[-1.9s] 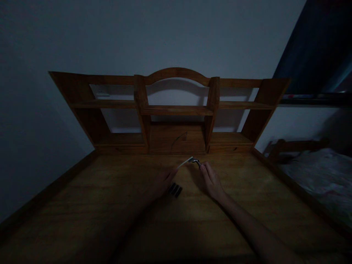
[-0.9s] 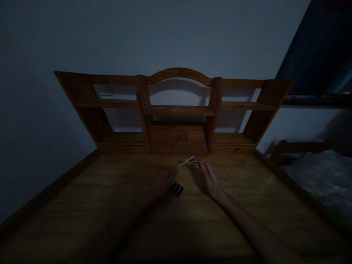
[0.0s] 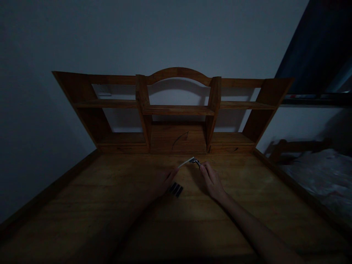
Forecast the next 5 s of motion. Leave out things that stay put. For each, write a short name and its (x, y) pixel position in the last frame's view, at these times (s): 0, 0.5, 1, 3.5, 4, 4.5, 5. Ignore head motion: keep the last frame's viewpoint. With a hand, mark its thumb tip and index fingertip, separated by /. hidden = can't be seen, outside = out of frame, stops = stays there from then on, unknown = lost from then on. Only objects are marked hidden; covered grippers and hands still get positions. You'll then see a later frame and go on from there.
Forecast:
right hand: (203, 168)/(200, 171) (203, 168)/(200, 171) (203, 168)/(200, 171) (196, 173)/(196, 170) stops

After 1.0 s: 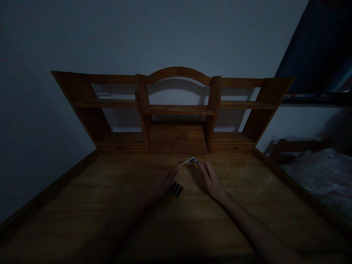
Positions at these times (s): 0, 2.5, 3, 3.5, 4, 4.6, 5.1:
razor with gray and black handle: (200, 166) (198, 170) (198, 171) (200, 169) (199, 170) (202, 167) (201, 173)
right hand: (203, 168)/(200, 171) (196, 173)/(196, 170) (196, 173)/(196, 171) (197, 171)/(197, 170) (197, 171)/(196, 169) (204, 164)/(200, 171) (198, 168)/(198, 177)

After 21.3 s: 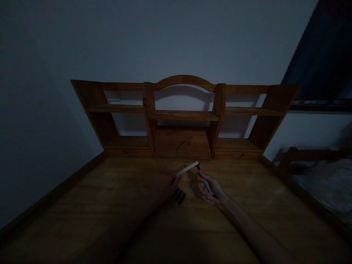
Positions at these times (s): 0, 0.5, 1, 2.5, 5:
white toothbrush: (184, 171) (186, 172) (185, 171) (177, 163) (180, 165)
left hand: (181, 177)/(179, 179) (181, 179)/(179, 178) (181, 176)/(178, 177) (176, 170)/(176, 175) (178, 170)/(180, 175)

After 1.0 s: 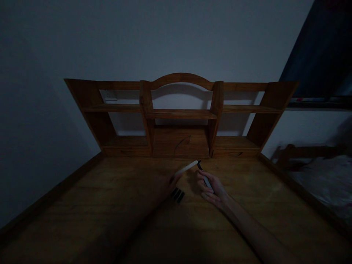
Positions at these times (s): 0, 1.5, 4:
white toothbrush: (183, 170) (175, 162) (178, 164)
left hand: (179, 175)/(177, 176) (174, 169)/(175, 174) (176, 169)/(179, 173)

